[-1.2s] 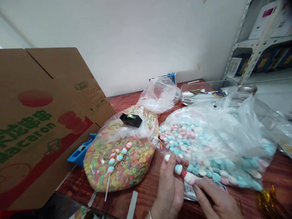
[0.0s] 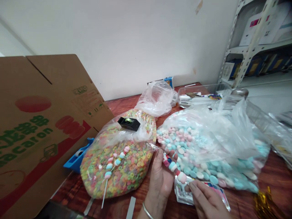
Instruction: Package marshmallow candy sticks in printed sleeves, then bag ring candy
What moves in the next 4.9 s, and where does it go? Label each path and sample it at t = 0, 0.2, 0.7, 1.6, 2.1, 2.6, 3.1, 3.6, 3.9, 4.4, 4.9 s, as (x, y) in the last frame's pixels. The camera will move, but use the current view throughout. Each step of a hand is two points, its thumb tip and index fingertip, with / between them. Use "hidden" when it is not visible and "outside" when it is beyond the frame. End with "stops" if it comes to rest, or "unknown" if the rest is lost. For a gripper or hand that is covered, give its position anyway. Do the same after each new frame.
marshmallow stick in printed sleeve: (172, 166) (172, 166) (176, 164) (177, 163) (174, 159) (172, 157) (169, 161) (175, 159) (171, 161) stops
left hand: (162, 150)/(162, 147) (162, 149)/(164, 151) (166, 152)/(170, 149) (168, 144)/(169, 145) (172, 149)/(177, 152) (168, 150)/(170, 148) (160, 143)/(163, 146) (171, 151)/(174, 152) (164, 145)/(166, 146) (171, 148)/(170, 147) (169, 147)/(170, 147)

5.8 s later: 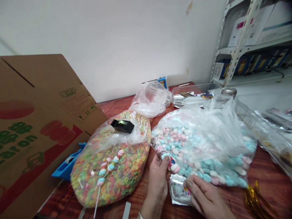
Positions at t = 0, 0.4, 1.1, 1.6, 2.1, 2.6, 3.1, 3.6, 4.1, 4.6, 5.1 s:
marshmallow stick in printed sleeve: (169, 160) (169, 162) (167, 163) (171, 158) (180, 156) (187, 158) (198, 164) (188, 159) (182, 154) (215, 172) (208, 164)
gold twist tie: hidden hidden hidden hidden hidden hidden hidden hidden (241, 205) (204, 174) (202, 174)
left hand: (169, 155)/(168, 154) (162, 151)/(168, 157) (165, 152)/(168, 153) (183, 167)/(189, 166) (191, 171)/(192, 165) (195, 171)/(199, 169) (214, 185)/(210, 183) (199, 176)/(195, 175) (188, 172)/(185, 169) (198, 180)/(204, 178) (205, 176)/(204, 176)
right hand: (187, 183)/(188, 195) (189, 183)/(184, 192) (181, 187)/(179, 193) (184, 172)/(179, 173) (192, 170)/(188, 175) (199, 175)/(196, 183) (215, 185)/(206, 188) outside/(243, 214) outside (209, 180)/(207, 191) (208, 182)/(203, 181)

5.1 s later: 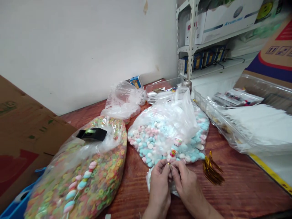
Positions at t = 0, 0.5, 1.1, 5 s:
left hand: (171, 164)/(171, 164) (170, 162)/(171, 161) (166, 164)/(170, 162) (122, 214)/(120, 204)
right hand: (173, 168)/(171, 169) (173, 163)/(173, 168) (170, 163)/(171, 170) (174, 173)/(174, 177)

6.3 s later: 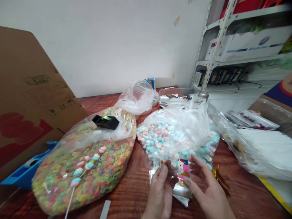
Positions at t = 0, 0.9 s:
clear printed candy sleeve: (171, 168) (168, 176)
left hand: (167, 166)/(169, 164) (160, 166)/(160, 174)
right hand: (187, 179)/(191, 158) (188, 183)/(183, 169)

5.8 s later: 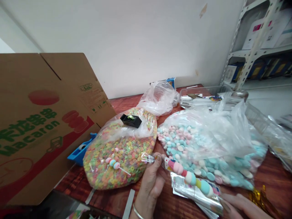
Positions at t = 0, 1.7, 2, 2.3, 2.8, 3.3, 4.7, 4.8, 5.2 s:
pastel marshmallow stick with candy rings: (191, 178) (187, 174) (186, 175) (189, 176) (190, 174) (185, 163) (198, 159) (200, 161) (205, 160)
clear printed candy sleeve: (179, 170) (187, 174) (186, 175) (188, 175) (190, 173) (183, 160) (199, 161) (200, 163) (206, 162)
left hand: (161, 157)/(160, 158) (178, 151)/(181, 157) (174, 151)/(185, 160) (181, 155)/(189, 167) (189, 157)/(191, 154) (190, 164)/(197, 165) (216, 176)/(209, 175) (214, 175)/(207, 173) (219, 176)/(212, 174)

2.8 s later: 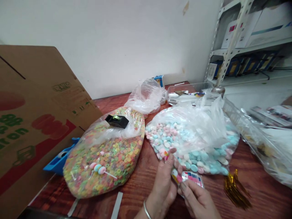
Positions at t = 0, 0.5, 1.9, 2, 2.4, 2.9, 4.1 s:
pastel marshmallow stick with candy rings: (173, 171) (169, 160) (181, 156) (182, 157) (187, 156) (190, 157) (209, 162)
clear printed candy sleeve: (173, 170) (168, 158) (181, 157) (183, 158) (188, 158) (190, 159) (208, 163)
gold twist tie: hidden hidden hidden hidden (244, 174) (241, 171) (201, 172)
left hand: (171, 155)/(174, 151) (173, 162)/(180, 161) (195, 170)/(191, 169) (194, 169)/(189, 168) (198, 170)/(193, 168) (200, 171)/(196, 170) (190, 172)/(200, 165)
right hand: (181, 184)/(178, 192) (179, 174)/(173, 169) (245, 186)/(238, 185) (247, 184)/(244, 185) (254, 180)/(248, 183) (247, 176)/(245, 181) (202, 169)/(203, 178)

